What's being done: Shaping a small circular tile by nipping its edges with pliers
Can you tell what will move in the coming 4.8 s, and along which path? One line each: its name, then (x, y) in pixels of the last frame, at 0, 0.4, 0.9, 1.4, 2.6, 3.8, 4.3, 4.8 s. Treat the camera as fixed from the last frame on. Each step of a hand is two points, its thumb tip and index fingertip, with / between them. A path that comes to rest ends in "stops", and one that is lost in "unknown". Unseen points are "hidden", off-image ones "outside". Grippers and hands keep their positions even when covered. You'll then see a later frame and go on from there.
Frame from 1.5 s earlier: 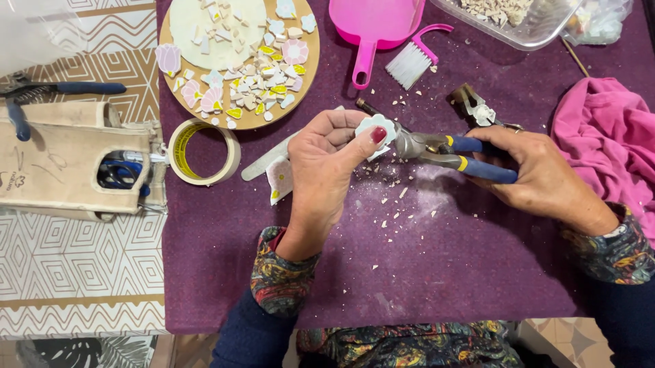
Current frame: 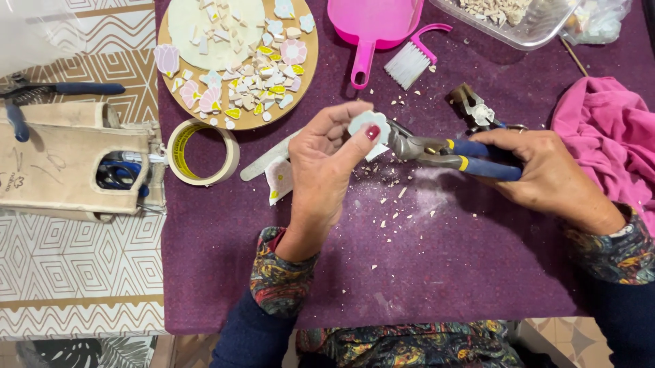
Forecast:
pale blue flower-shaped tile: (369, 128) (378, 123) (383, 125) (384, 127) (383, 128) (375, 127) (388, 125) (388, 125)
left hand: (377, 129)/(367, 108) (379, 129)/(368, 110) (383, 134)/(371, 122) (384, 133)/(374, 123) (383, 134)/(373, 123) (379, 132)/(369, 114) (387, 133)/(379, 119) (387, 134)/(380, 118)
right hand: (471, 176)/(462, 147) (477, 177)/(465, 139) (474, 178)/(461, 143) (472, 178)/(462, 146) (480, 179)/(464, 147) (486, 181)/(464, 142) (489, 183)/(464, 140) (472, 182)/(462, 143)

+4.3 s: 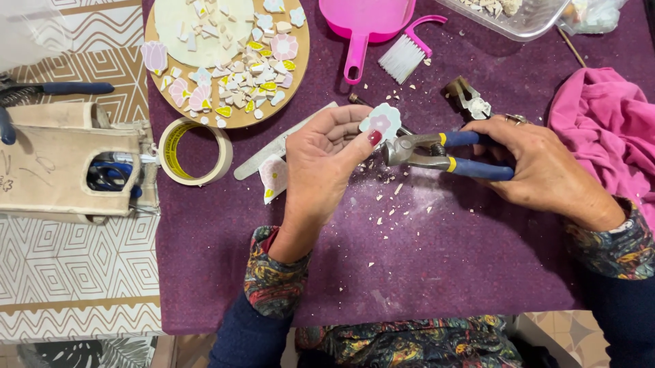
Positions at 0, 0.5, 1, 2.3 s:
right hand: (486, 179)/(461, 136) (468, 178)/(458, 138) (478, 175)/(460, 141) (472, 179)/(460, 145)

